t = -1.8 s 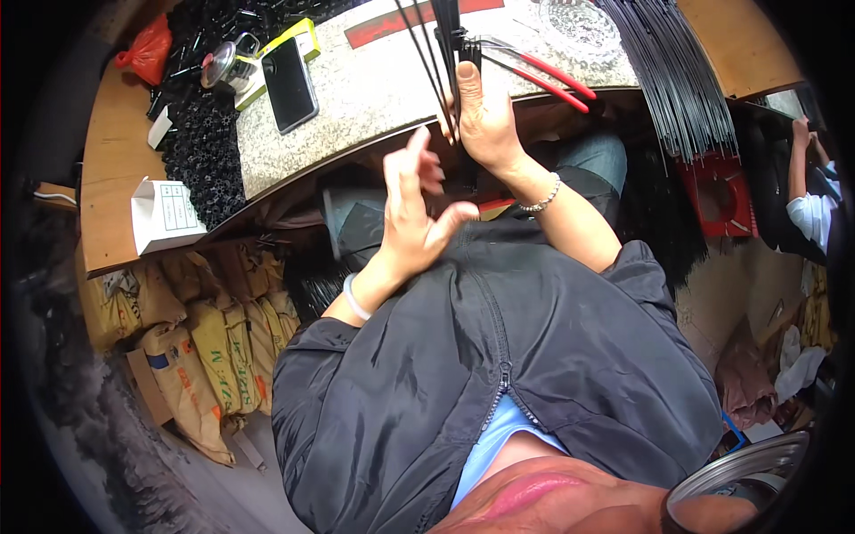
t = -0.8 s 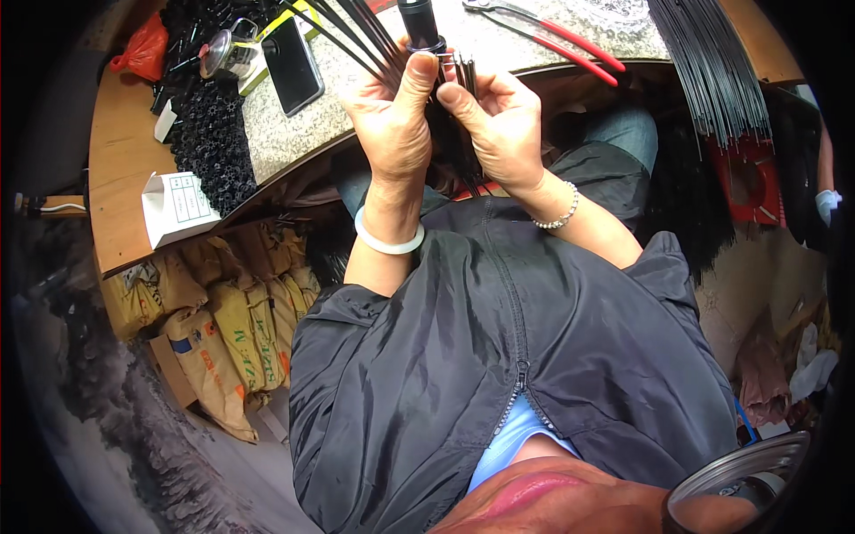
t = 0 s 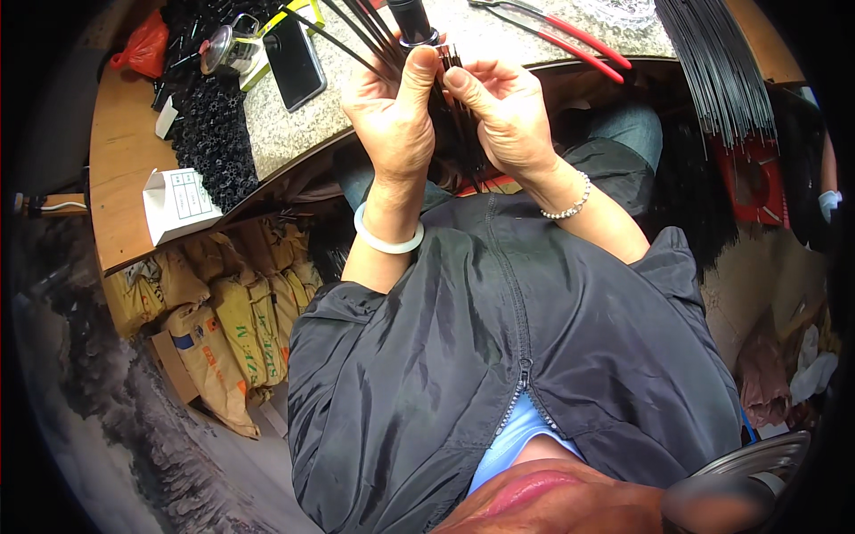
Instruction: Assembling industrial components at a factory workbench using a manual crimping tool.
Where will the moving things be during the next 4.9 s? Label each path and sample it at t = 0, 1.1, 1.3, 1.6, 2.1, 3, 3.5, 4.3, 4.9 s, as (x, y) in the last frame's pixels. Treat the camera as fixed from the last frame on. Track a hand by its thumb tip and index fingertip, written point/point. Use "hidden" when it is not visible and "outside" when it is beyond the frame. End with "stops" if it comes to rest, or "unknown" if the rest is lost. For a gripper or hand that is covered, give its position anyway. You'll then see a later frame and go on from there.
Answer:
left hand: (422, 51)/(417, 32) (404, 60)/(413, 32) (406, 63)/(414, 32) (407, 64)/(411, 32) (397, 66)/(402, 35) (394, 58)/(407, 29) (389, 57)/(404, 29) stops
right hand: (454, 78)/(444, 67) (444, 68)/(433, 66) (449, 78)/(444, 68) (448, 78)/(439, 69) (449, 82)/(439, 67) (431, 85)/(425, 61) (424, 87)/(422, 70) stops

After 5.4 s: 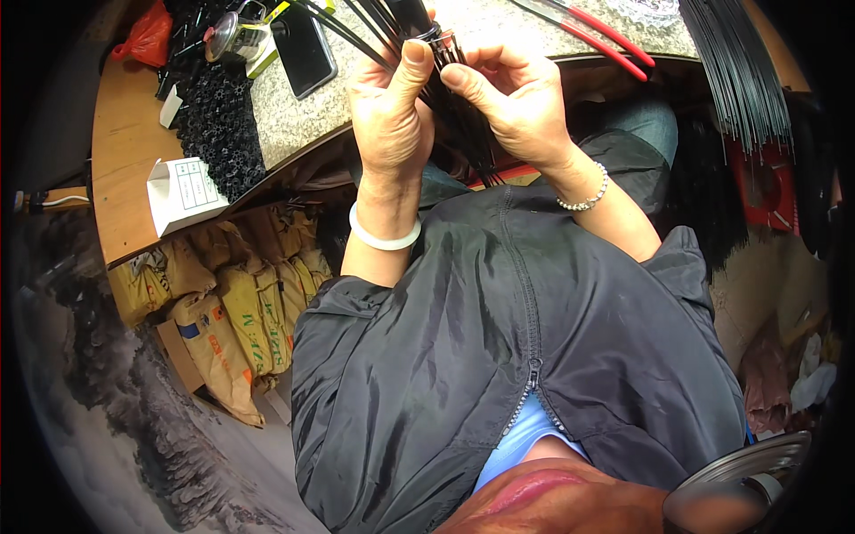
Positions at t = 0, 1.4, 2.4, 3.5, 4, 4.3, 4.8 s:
right hand: (446, 77)/(446, 57) (446, 68)/(437, 58) (441, 63)/(434, 56) (446, 61)/(438, 53) (452, 63)/(444, 58) (457, 60)/(448, 57) (463, 54)/(462, 68)

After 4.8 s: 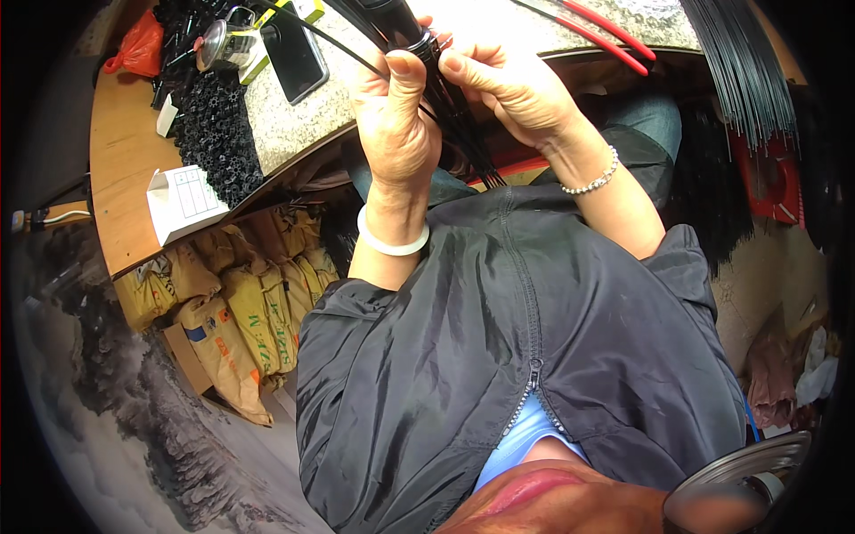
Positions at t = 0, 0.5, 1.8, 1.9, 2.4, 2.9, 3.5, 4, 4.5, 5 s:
black umbrella rib assembly: (421, 45) (424, 43) (415, 45) (421, 45) (338, 26) (351, 52) (359, 69) (334, 98) (343, 86) (357, 44)
red-handled pincers: (583, 24) (583, 24) (583, 24) (583, 24) (583, 24) (583, 24) (583, 24) (583, 24) (554, 1) (573, 46)
left hand: (371, 62)/(400, 25) (374, 58)/(417, 17) (353, 64)/(404, 14) (356, 60)/(413, 18) (303, 54)/outside (402, 6)/outside (402, 23)/(412, 5) (384, 55)/(351, 12) (368, 48)/(362, 19) (404, 13)/outside
right hand: (451, 55)/(450, 71) (450, 56)/(419, 49) (442, 60)/(415, 43) (444, 59)/(417, 41) (409, 118)/(410, 89) (429, 132)/outside (410, 80)/(419, 78) (520, 38)/(530, 32) (571, 32)/(577, 27) (630, 100)/(616, 45)

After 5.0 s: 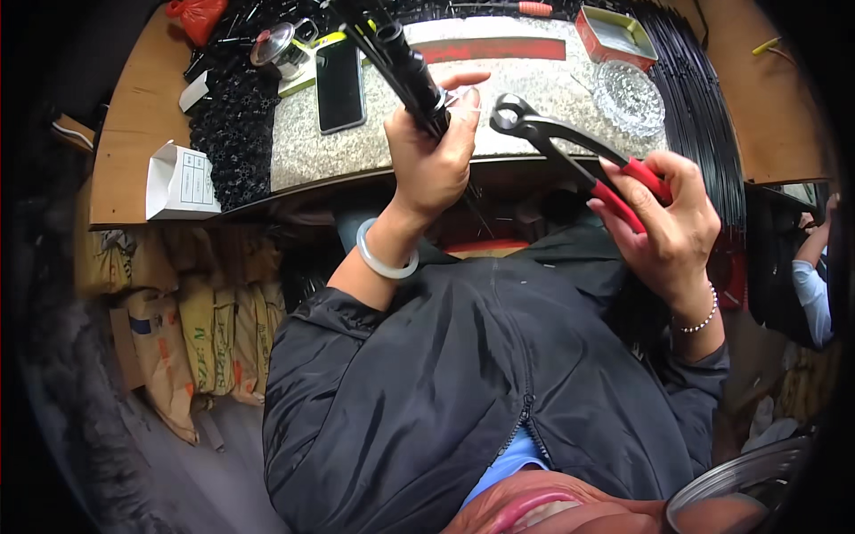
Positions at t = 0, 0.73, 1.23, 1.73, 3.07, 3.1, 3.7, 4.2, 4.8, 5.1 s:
black umbrella rib assembly: (430, 107) (446, 113) (452, 129) (456, 129) (438, 124) (437, 123) (453, 138) (441, 122) (424, 106) (439, 104)
red-handled pincers: (581, 158) (543, 202) (546, 212) (543, 184) (576, 165) (576, 164) (544, 200) (585, 178) (572, 130) (570, 140)
left hand: (475, 98)/(481, 74) (493, 122)/(496, 115) (498, 126)/(508, 92) (497, 140)/(515, 105) (488, 102)/(500, 84) (484, 101)/(496, 83) (491, 123)/(494, 137) (482, 101)/(495, 96) (470, 90)/(478, 71) (479, 91)/(492, 73)
right hand: (610, 202)/(614, 165) (577, 292)/(571, 250) (583, 307)/(557, 260) (575, 245)/(552, 178) (586, 223)/(588, 231) (588, 224)/(589, 232) (573, 241)/(570, 262) (549, 237)/(552, 220) (587, 180)/(590, 151) (602, 184)/(612, 160)

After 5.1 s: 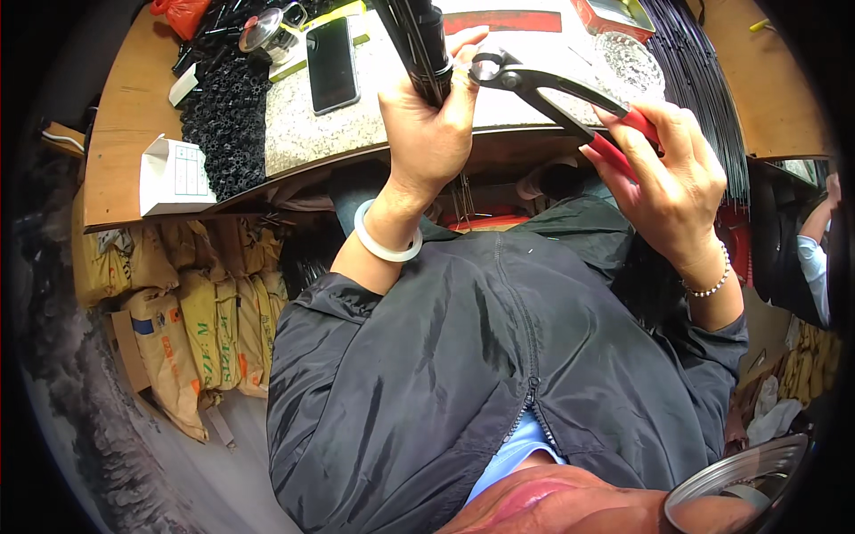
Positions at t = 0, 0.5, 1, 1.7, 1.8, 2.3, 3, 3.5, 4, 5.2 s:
black umbrella rib assembly: (434, 75) (437, 81) (443, 106) (454, 102) (454, 102) (448, 99) (431, 109) (454, 105) (468, 114) (473, 97)
red-handled pincers: (572, 104) (568, 110) (552, 152) (544, 153) (542, 148) (541, 145) (577, 49) (596, 78) (531, 204) (537, 234)
left hand: (475, 60)/(487, 41) (475, 65)/(491, 49) (490, 90)/(494, 62) (494, 101)/(506, 64) (489, 101)/(499, 64) (493, 93)/(492, 66) (476, 88)/(484, 67) (501, 92)/(508, 75) (515, 103)/(522, 102) (522, 89)/(536, 68)
right hand: (606, 150)/(615, 124) (610, 152)/(628, 140) (589, 208)/(578, 154) (576, 205)/(568, 129) (575, 205)/(550, 144) (547, 185)/(556, 195) (611, 68)/(605, 55) (607, 66)/(609, 54) (535, 114)/(548, 102) (512, 106)/(525, 95)

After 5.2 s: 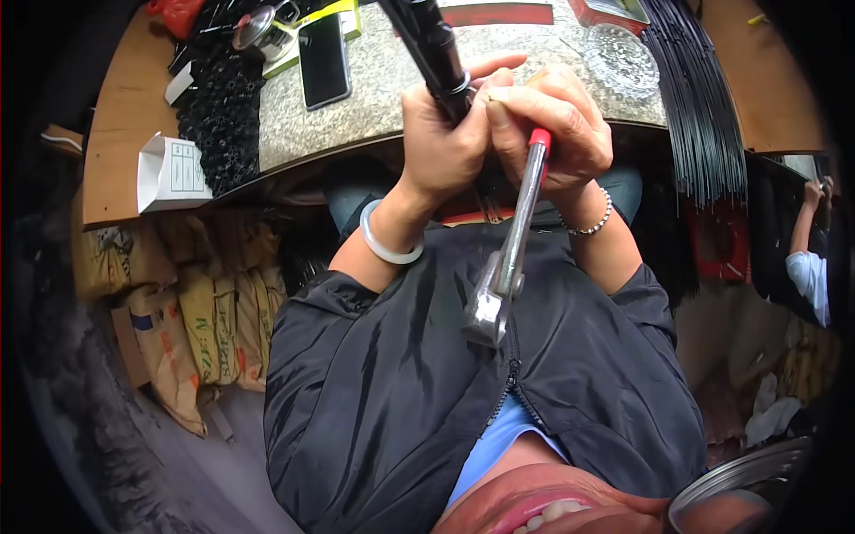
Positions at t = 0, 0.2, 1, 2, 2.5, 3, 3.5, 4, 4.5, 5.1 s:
black umbrella rib assembly: (454, 91) (455, 98) (452, 98) (401, 86) (411, 79) (405, 79) (353, 86) (285, 137) (624, 210) (536, 164)
red-handled pincers: (518, 227) (507, 233) (489, 223) (507, 30) (517, 115) (510, 119) (504, 85) (549, 89) stops
left hand: (504, 82)/(518, 61) (498, 95)/(514, 70) (493, 103)/(507, 84) (444, 62)/(466, 49) (450, 69)/(467, 61) (446, 68)/(468, 71) (399, 56)/(410, 33) (309, 88)/(322, 68) (507, 185)/(551, 226) (554, 118)/(564, 86)
right hand: (492, 99)/(503, 87) (481, 105)/(491, 93) (468, 104)/(479, 96) (477, 88)/(477, 34) (561, 165)/(549, 155) (549, 157)/(527, 148) (549, 127)/(548, 96) (512, 237)/(496, 209) (671, 187)/(634, 206) (474, 197)/(491, 146)

